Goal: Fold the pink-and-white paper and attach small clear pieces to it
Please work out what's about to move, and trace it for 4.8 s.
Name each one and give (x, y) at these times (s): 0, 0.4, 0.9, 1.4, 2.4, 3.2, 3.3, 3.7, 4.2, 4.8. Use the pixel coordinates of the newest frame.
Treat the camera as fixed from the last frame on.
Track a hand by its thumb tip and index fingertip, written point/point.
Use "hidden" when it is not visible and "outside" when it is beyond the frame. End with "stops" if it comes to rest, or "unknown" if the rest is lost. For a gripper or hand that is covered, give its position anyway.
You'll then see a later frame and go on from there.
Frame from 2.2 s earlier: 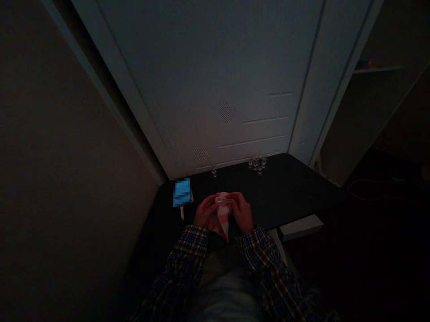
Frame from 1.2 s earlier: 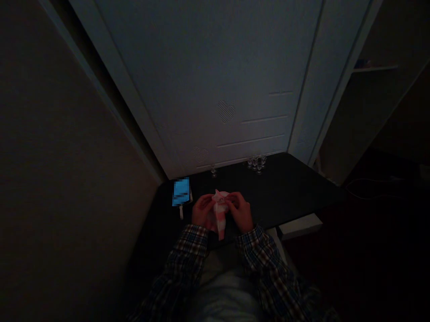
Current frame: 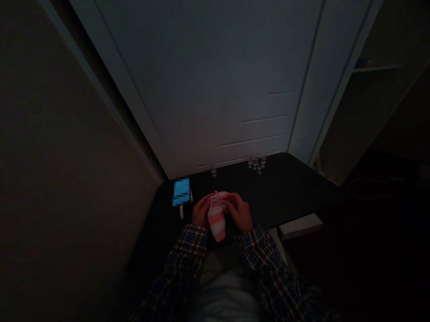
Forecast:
left hand: (212, 200)/(215, 195) (212, 199)/(214, 194) (212, 199)/(213, 195) (210, 199)/(214, 196) (214, 200)/(213, 195) (191, 190)/(180, 181) (190, 190)/(179, 181) (189, 195)/(184, 185) (216, 205)/(216, 197) (211, 203)/(210, 196)

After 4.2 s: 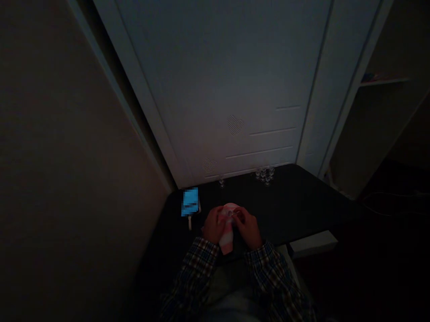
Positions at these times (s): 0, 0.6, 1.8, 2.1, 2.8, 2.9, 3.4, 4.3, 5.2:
pink-and-white striped cloth: (226, 228) (225, 226) (221, 229) (222, 232) (221, 233) (221, 233) (220, 229) (224, 237) (224, 242)
left hand: (226, 217)/(225, 208) (221, 214)/(219, 207) (226, 220)/(229, 213) (229, 222)/(230, 215) (227, 217)/(221, 206) (227, 217)/(220, 205) (219, 218)/(215, 200) (224, 218)/(221, 209) (232, 223)/(229, 210)
right hand: (235, 215)/(234, 212) (234, 216)/(231, 213) (236, 214)/(233, 212) (235, 214)/(232, 213) (229, 220)/(230, 216) (229, 221)/(230, 217) (231, 218)/(233, 213) stops

